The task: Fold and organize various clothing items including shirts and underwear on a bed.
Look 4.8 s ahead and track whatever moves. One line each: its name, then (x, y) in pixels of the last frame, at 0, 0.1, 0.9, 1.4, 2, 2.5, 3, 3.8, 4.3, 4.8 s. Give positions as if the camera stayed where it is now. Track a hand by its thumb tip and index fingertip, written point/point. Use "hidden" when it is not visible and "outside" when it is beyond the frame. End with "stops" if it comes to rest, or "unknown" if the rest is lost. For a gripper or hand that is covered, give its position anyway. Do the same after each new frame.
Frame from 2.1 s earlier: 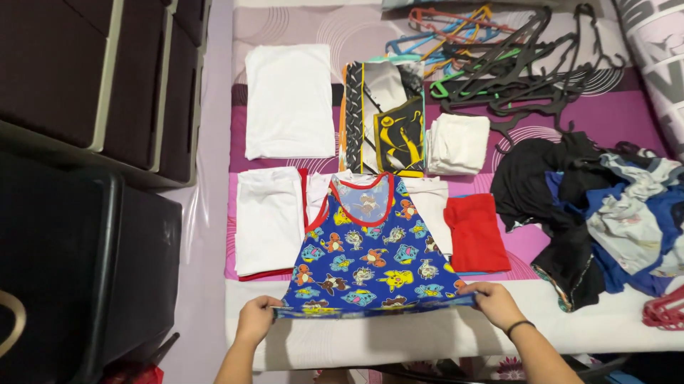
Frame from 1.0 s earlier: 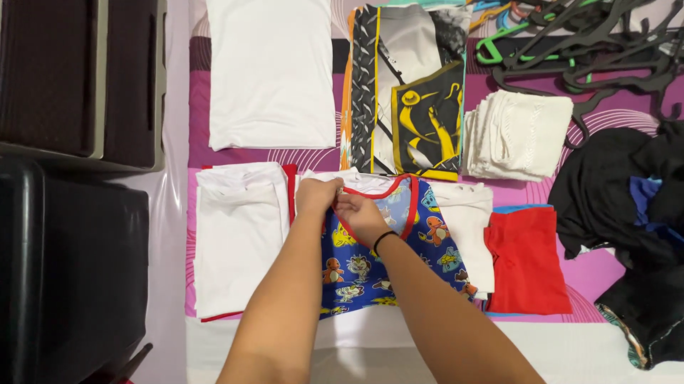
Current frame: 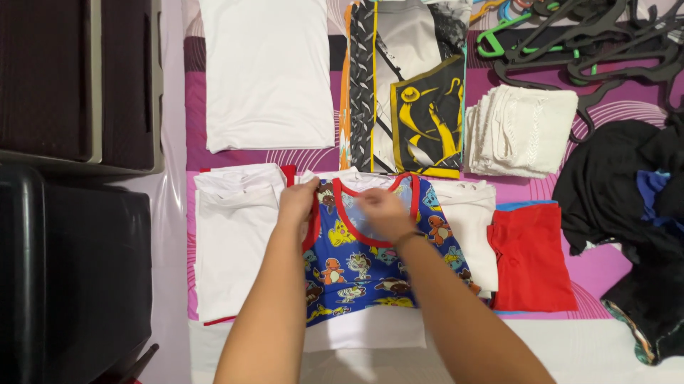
blue cartoon-print tank top: (369, 261) (371, 263) (373, 255) (365, 206) (382, 173) outside hidden hidden hidden hidden
left hand: (313, 176)/(322, 185) (305, 192)/(296, 200) (259, 301)/(263, 296) (278, 234)/(273, 242) (146, 166)/(175, 153) unknown
right hand: (359, 201)/(360, 199) (409, 212)/(412, 210) (492, 288)/(491, 283) (461, 218)/(455, 219) (634, 142)/(598, 132) unknown

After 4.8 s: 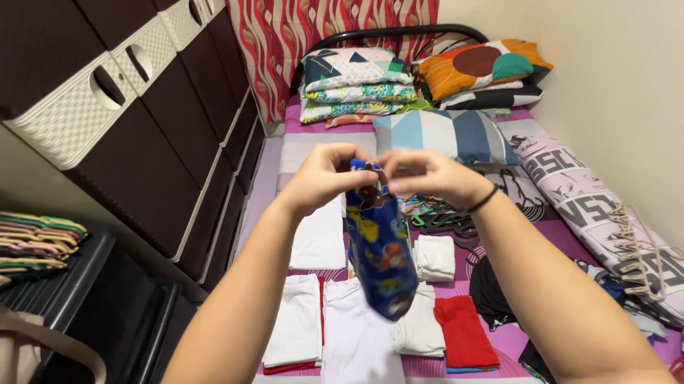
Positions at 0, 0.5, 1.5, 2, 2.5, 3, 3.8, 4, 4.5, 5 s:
blue cartoon-print tank top: (381, 240) (340, 251) (343, 260) (341, 312) (350, 298) (350, 298) (350, 298) (350, 298) (350, 298) (335, 306)
narrow stack of folded white clothes: (296, 322) (296, 322) (296, 322) (296, 322) (291, 310) (295, 306) (288, 329) (307, 296) (334, 225) (336, 241)
left hand: (370, 177)/(371, 172) (304, 204)/(305, 195) (313, 285)/(312, 282) (296, 364)/(292, 375) (283, 355)/(290, 361) (284, 347)/(288, 347) (303, 307)/(314, 303) (309, 288)/(321, 284) (298, 257)/(312, 254) (319, 343)/(308, 355)
right hand: (392, 187)/(389, 182) (394, 242)/(385, 230) (374, 281)/(375, 277) (358, 341)/(357, 340) (302, 339)/(296, 325) (302, 335)/(298, 328) (311, 304)/(314, 291) (335, 287)/(333, 287) (350, 242)/(356, 235) (361, 350)/(373, 346)

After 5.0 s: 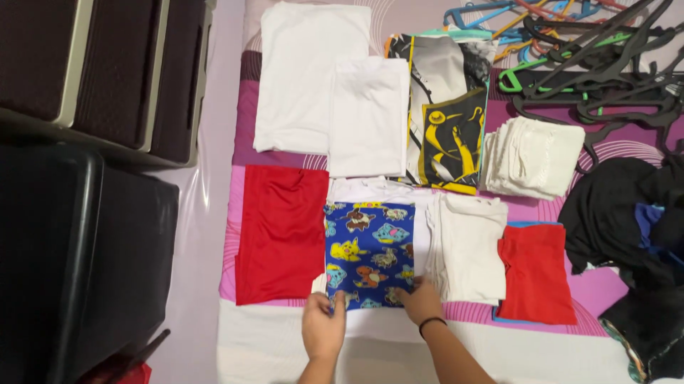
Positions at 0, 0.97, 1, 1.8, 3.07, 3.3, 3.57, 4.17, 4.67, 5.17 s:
blue cartoon-print tank top: (370, 254) (282, 257) (280, 256) (286, 263) hidden hidden hidden hidden hidden hidden
gray printed shirt with blue trim: outside outside outside outside outside outside (619, 321) (481, 284) (645, 305) outside
plain blue top with black trim: (657, 229) (657, 229) (657, 229) (657, 229) (657, 229) (657, 229) (657, 229) (657, 229) (657, 229) outside
black plastic hanger: hidden hidden hidden hidden hidden hidden (579, 268) (506, 251) (592, 278) (635, 275)
left hand: (341, 294)/(324, 305) (262, 278)/(280, 254) (260, 279)/(277, 255) (307, 289)/(311, 288) outside outside (567, 319)/(553, 299) (445, 300)/(438, 285) (591, 305)/(565, 272) (634, 291)/(618, 278)
right hand: (397, 290)/(412, 283) (340, 210)/(335, 187) (336, 206)/(335, 179) (445, 269)/(446, 255) outside outside (656, 287)/(633, 276) (677, 257)/(663, 251) outside outside

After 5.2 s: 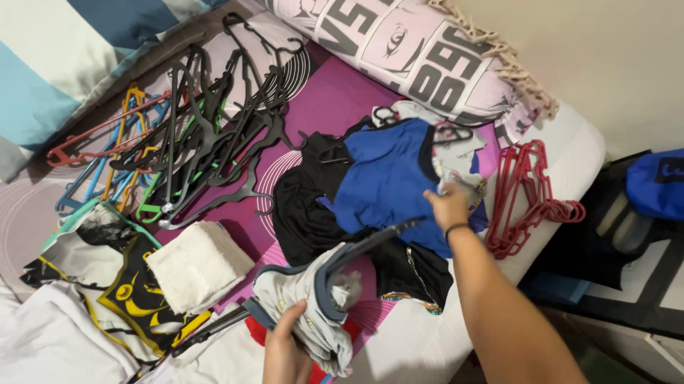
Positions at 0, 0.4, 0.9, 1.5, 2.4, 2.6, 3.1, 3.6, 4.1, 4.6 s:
gray printed shirt with blue trim: (308, 307) (325, 308) (326, 302) (318, 334) (306, 352) outside outside hidden hidden hidden
plain blue top with black trim: (390, 179) (378, 226) (379, 226) (403, 224) (386, 246) (405, 234) outside outside hidden hidden
black plastic hanger: (305, 279) (318, 279) (318, 287) (314, 303) (300, 323) (327, 371) outside outside hidden hidden
black plastic hanger: (411, 133) (398, 197) (398, 199) (427, 198) (396, 223) (424, 217) hidden hidden hidden hidden
left hand: (302, 303)/(306, 286) (319, 305)/(327, 286) (312, 293)/(312, 284) (286, 335)/(288, 313) (273, 352)/(277, 335) outside/(280, 382) outside unknown
right hand: (429, 192)/(441, 187) (424, 280)/(424, 277) (425, 231)/(437, 222) (457, 242)/(464, 239) (439, 269)/(438, 256) (461, 283)/(455, 268) outside/(539, 367) outside outside outside/(391, 354)

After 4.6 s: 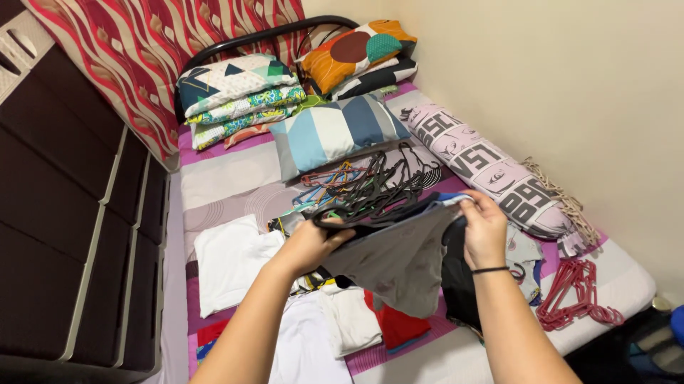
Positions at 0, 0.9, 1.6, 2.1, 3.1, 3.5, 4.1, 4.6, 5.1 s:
gray printed shirt with blue trim: (398, 256) (380, 303) (384, 330) (398, 326) (413, 275) (389, 265) (336, 251) (308, 284) (321, 275)
plain blue top with black trim: (447, 199) (344, 311) (363, 365) hidden hidden (386, 366) stops
black plastic hanger: (347, 226) (328, 175) (270, 190) (374, 219) hidden hidden hidden hidden hidden
black plastic hanger: (353, 222) (332, 175) (274, 188) (377, 218) hidden hidden hidden hidden hidden
left hand: (350, 234)/(345, 231) (304, 180)/(324, 195) (253, 187)/(261, 187) (368, 252)/(365, 234) (405, 269)/(402, 273) (385, 217)/(387, 221) (318, 254)/(290, 241) (257, 266)/(282, 256) (253, 296)/(284, 279)
right hand: (462, 201)/(459, 194) (373, 266)/(370, 261) (363, 298)/(368, 294) (388, 282)/(383, 283) (449, 242)/(441, 235) (423, 206)/(428, 194) (341, 206)/(324, 205) (339, 289)/(337, 279) (375, 235)/(347, 231)

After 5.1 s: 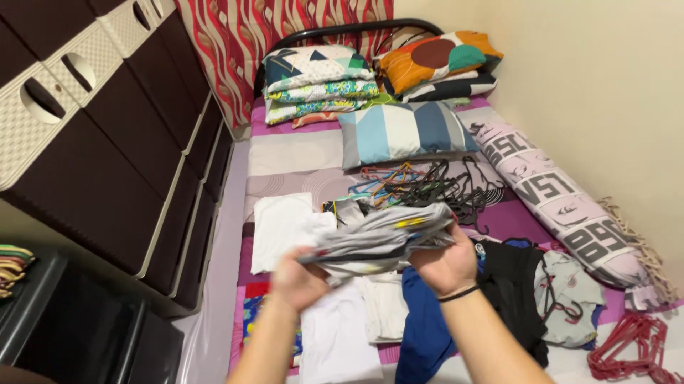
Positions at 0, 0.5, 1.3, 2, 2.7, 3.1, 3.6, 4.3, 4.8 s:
gray printed shirt with blue trim: (379, 240) (365, 214) (341, 230) (363, 285) (388, 225) (381, 215) (333, 198) (334, 181) (348, 162)
left hand: (314, 245)/(342, 239) (303, 206)/(327, 187) (304, 229)/(304, 226) (335, 270)/(330, 260) (360, 228)/(356, 216) (293, 176)/(301, 170) (236, 108)/(246, 105) (289, 69)/(311, 62) (278, 68)/(302, 52)
right hand: (438, 214)/(413, 205) (417, 232)/(392, 224) (380, 252)/(391, 242) (387, 276)/(401, 273) (390, 246)/(383, 197) (440, 207)/(442, 185) (437, 234)/(442, 227) (425, 247)/(380, 225) (378, 235)/(373, 224)

